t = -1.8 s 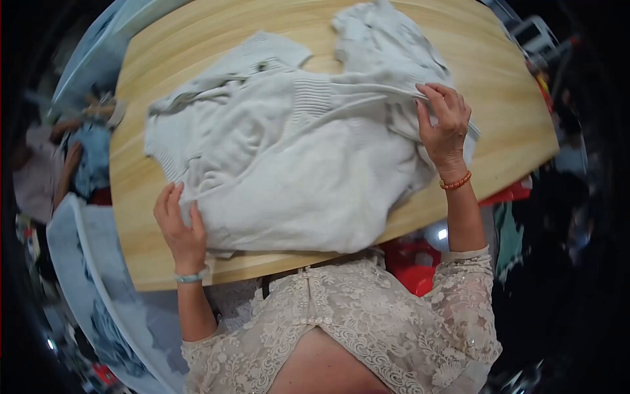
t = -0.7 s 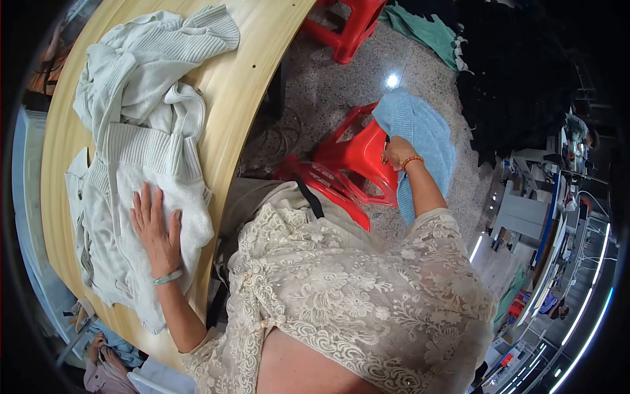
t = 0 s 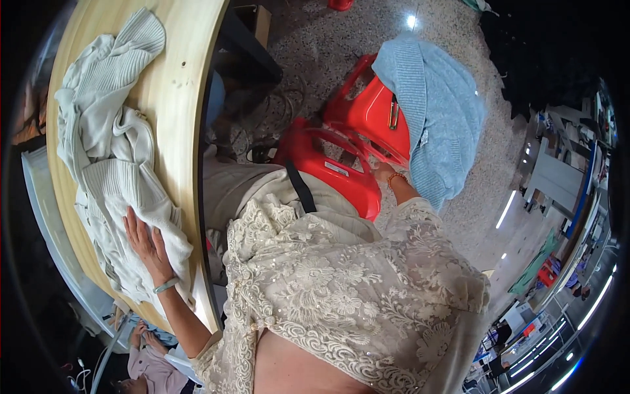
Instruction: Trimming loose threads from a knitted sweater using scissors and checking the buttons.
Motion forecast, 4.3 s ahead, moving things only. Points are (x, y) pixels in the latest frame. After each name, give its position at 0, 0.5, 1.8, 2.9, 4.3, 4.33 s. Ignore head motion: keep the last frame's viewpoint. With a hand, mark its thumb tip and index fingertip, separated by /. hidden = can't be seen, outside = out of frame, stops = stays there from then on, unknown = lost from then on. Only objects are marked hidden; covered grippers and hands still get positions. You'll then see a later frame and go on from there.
left hand: (153, 227)/(139, 209) (148, 231)/(134, 214) (290, 222)/(296, 180) (217, 278)/(217, 265) (141, 151)/(123, 140) (142, 152)/(124, 141)
right hand: (367, 172)/(373, 166) (368, 171)/(369, 180) (286, 201)/(297, 212) (389, 151)/(396, 136) (136, 131)/(133, 112) (133, 134)/(130, 115)

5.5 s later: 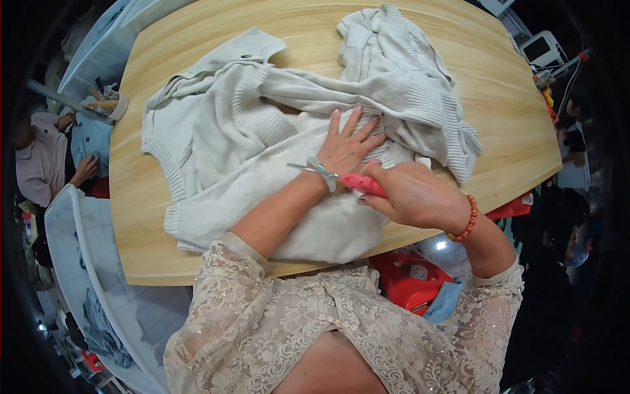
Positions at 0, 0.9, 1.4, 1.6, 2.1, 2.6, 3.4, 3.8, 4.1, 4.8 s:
light grey buttoned knit cardigan: (256, 163) (256, 163) (256, 163) (256, 163) (257, 158) (246, 164) (260, 174) (256, 169) (249, 175) (263, 175)
red air blow gun with metal nozzle: (360, 183) (338, 192) (274, 209) (349, 217) (306, 33) (246, 52) (394, 174) (276, 232) (283, 230) (327, 234)
left hand: (374, 162)/(381, 135) (269, 217)/(248, 182) (257, 218)/(241, 185) (216, 206)/(203, 179) (156, 141)/(143, 132) (150, 146)/(144, 143) (189, 228)/(182, 214) (194, 234)/(188, 226) (199, 227)/(192, 216) (240, 221)/(235, 208)
right hand: (368, 199)/(377, 181) (339, 211)/(339, 190) (285, 227)/(292, 205) (348, 231)/(359, 212) (297, 57)/(310, 61) (257, 63)/(264, 60) (397, 188)/(400, 173) (294, 239)/(287, 220) (301, 239)/(289, 221) (339, 245)/(332, 225)

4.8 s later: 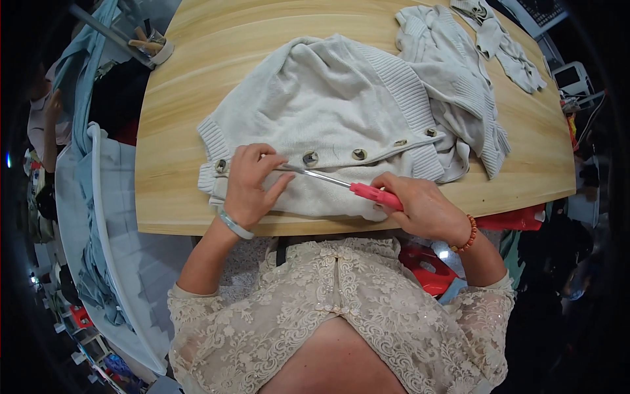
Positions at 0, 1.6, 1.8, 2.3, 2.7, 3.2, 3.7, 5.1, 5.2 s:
light grey buttoned knit cardigan: (320, 128) (371, 122) (379, 126) (395, 124) (418, 119) stops
light grey buttoned knit cardigan: (453, 84) (453, 84) (453, 84) (453, 84) (453, 84) (454, 84) (502, 106) (417, 97) (406, 100)
red air blow gun with metal nozzle: (374, 195) (457, 215) (451, 219) (469, 214) (479, 180) (488, 106) (564, 122) (504, 114) (495, 95)
left hand: (284, 172)/(284, 156) (395, 170)/(392, 157) (392, 175)/(387, 161) (417, 159)/(418, 144) (421, 157)/(418, 151) (409, 62)/(420, 51) (441, 95)/(452, 54) (255, 60)/(258, 59) (325, 34)/(326, 26)
right hand: (384, 208)/(380, 187) (456, 227)/(463, 216) (453, 231)/(460, 219) (466, 225)/(475, 218) (475, 187)/(481, 191) (489, 127)/(491, 124) (552, 131)/(553, 122) (495, 132)/(504, 130) (484, 118)/(498, 113)

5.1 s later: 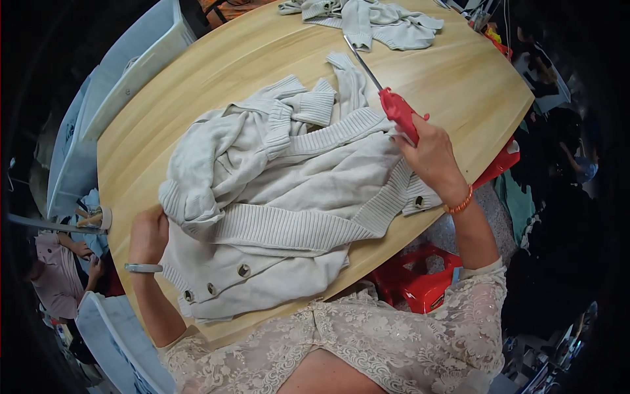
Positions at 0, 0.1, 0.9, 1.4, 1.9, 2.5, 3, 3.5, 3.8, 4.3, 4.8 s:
light grey buttoned knit cardigan: (290, 172) (293, 171) (342, 99) (408, 51) (399, 118) (220, 184) (234, 166) (236, 183) (210, 191) (242, 220) (250, 198)
red air blow gun with metal nozzle: (398, 111) (380, 95) (458, 29) hidden outside (219, 199) (202, 243) (220, 177) (306, 90) (369, 118) (381, 125)
left hand: (162, 215)/(164, 211) (182, 180)/(180, 171) outside outside (440, 103)/(420, 126) (208, 288)/(187, 271) (205, 295)/(153, 267) (147, 304)/(153, 287) (97, 320)/(95, 304) (162, 317)/(171, 323) (276, 257)/(271, 239)
right hand: (398, 137)/(407, 127) (381, 128)/(394, 111) (450, 45)/(459, 43) (549, 18)/(545, 23) outside (248, 249)/(235, 211) (232, 281)/(223, 249) (250, 206)/(241, 185) (323, 125)/(319, 108) (379, 168)/(349, 130) (386, 136)/(394, 123)

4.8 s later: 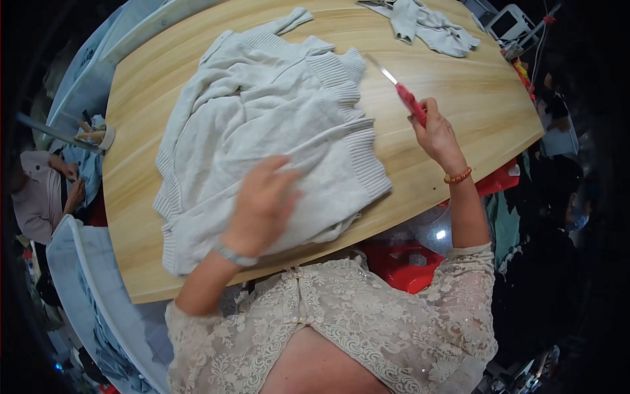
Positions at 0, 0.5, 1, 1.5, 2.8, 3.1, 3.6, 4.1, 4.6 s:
light grey buttoned knit cardigan: (271, 143) (271, 143) (271, 143) (271, 143) (271, 143) (267, 144) (260, 152) (253, 150) (259, 150)
red air blow gun with metal nozzle: (411, 103) (427, 171) (386, 168) (328, 195) (282, 190) (345, 62) (286, 26) (224, 57) (315, 16)
left hand: (293, 194)/(295, 172) (372, 169)/(370, 144) (370, 172)/(370, 146) (375, 170)/(374, 143) (178, 181)/(181, 171) (169, 149)/(161, 147) (259, 230)/(264, 216) (270, 224)/(272, 200) (147, 211)/(141, 199)
right hand: (414, 114)/(423, 105) (430, 186)/(436, 171) (391, 182)/(398, 168) (340, 209)/(334, 187) (287, 200)/(294, 185) (334, 77)/(352, 93) (280, 41)/(295, 49) (228, 69)/(234, 67) (298, 27)/(317, 42)

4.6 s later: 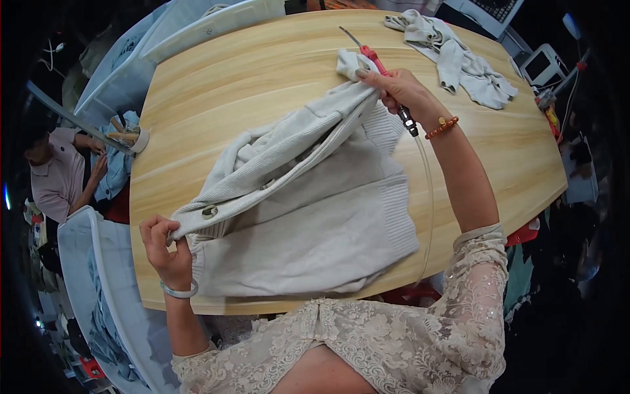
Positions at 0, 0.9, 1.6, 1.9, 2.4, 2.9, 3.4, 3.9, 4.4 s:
light grey buttoned knit cardigan: (300, 192) (289, 179) (292, 203) (287, 200) (291, 203) (309, 203) (322, 201) (325, 193) (331, 188)
red air blow gun with metal nozzle: (375, 63) (442, 51) (394, 256) (310, 281) (362, 274) (379, 269) (388, 269) (416, 265) (442, 259)
left hand: (179, 235)/(175, 225) (159, 236)/(154, 229) (230, 271)/(224, 261) (229, 271)/(225, 265) (269, 255)/(263, 240) (297, 252)/(295, 237) (307, 243)/(311, 234) (344, 227)/(346, 215) (380, 212)/(382, 200)
right hand: (357, 73)/(374, 91) (425, 74)/(434, 85) (396, 254)/(393, 244) (325, 288)/(319, 272) (365, 282)/(364, 265) (382, 280)/(380, 263) (393, 279)/(396, 267) (419, 276)/(425, 263) (439, 269)/(446, 257)

